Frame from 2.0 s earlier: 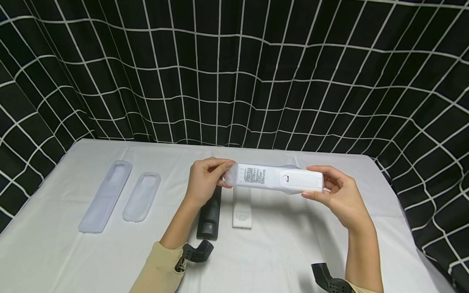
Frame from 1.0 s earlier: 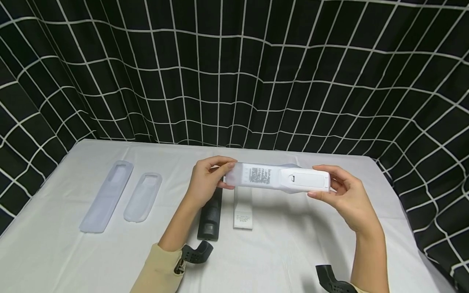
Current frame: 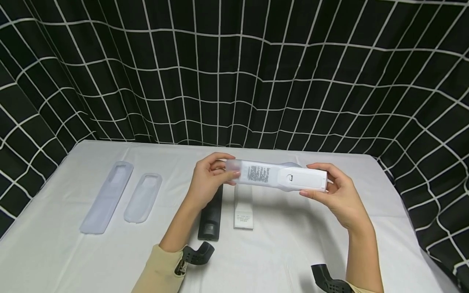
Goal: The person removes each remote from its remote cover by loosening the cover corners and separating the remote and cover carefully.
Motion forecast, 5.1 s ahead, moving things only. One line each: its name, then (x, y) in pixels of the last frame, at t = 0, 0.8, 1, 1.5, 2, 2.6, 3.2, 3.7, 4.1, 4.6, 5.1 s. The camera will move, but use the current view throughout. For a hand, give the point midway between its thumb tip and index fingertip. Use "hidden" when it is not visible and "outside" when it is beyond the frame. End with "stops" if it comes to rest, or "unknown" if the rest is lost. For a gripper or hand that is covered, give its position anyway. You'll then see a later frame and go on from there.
long white remote with printed label: (284, 177) (284, 177) (285, 177) (286, 177) (286, 176) (288, 177) (290, 177) (291, 177) (293, 178) (294, 178) (299, 177)
long translucent silicone remote cover: (267, 175) (267, 175) (267, 175) (265, 175) (264, 175) (263, 175) (261, 175) (259, 174) (255, 174) (254, 173) (250, 172)
left hand: (247, 165) (246, 165) (246, 165) (243, 165) (242, 165) (242, 165) (239, 164) (236, 164) (233, 163) (232, 163) (228, 162)
right hand: (307, 178) (308, 178) (308, 178) (309, 178) (310, 178) (311, 179) (313, 179) (314, 179) (316, 179) (316, 179) (321, 179)

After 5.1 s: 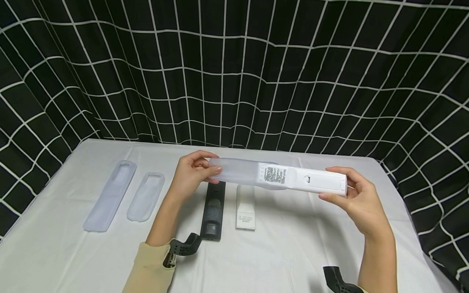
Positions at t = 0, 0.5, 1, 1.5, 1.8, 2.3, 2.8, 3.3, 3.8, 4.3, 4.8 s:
long white remote with printed label: (302, 179) (302, 176) (305, 170) (308, 172) (306, 174) (303, 173) (301, 171) (308, 170) (308, 169) (314, 166) (320, 166)
long translucent silicone remote cover: (253, 173) (253, 175) (257, 182) (263, 199) (264, 206) (267, 213) (266, 212) (268, 216) (268, 217) (263, 215) (259, 210)
left hand: (230, 163) (231, 168) (238, 180) (254, 195) (263, 198) (275, 193) (274, 192) (275, 196) (275, 200) (270, 198) (268, 196)
right hand: (324, 181) (325, 175) (335, 162) (335, 161) (333, 161) (328, 159) (320, 159) (328, 158) (329, 157) (335, 156) (339, 156)

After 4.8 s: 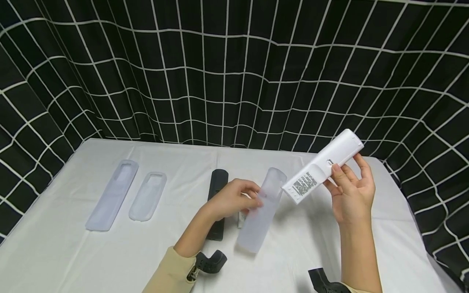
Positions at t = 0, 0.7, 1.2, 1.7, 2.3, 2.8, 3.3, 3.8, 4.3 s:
long white remote with printed label: (323, 166) (317, 173) (307, 179) (303, 183) (298, 187) (295, 190) (292, 193) (287, 198) (284, 201)
long translucent silicone remote cover: (262, 210) (250, 195) (239, 190) (226, 188) (213, 186) (198, 187) (191, 189) (188, 194) (185, 196)
left hand: (270, 195) (258, 184) (247, 179) (237, 177) (223, 174) (210, 174) (204, 176) (202, 180) (200, 182)
right hand: (342, 156) (335, 157) (324, 160) (319, 163) (315, 166) (310, 168) (307, 171) (301, 176) (298, 178)

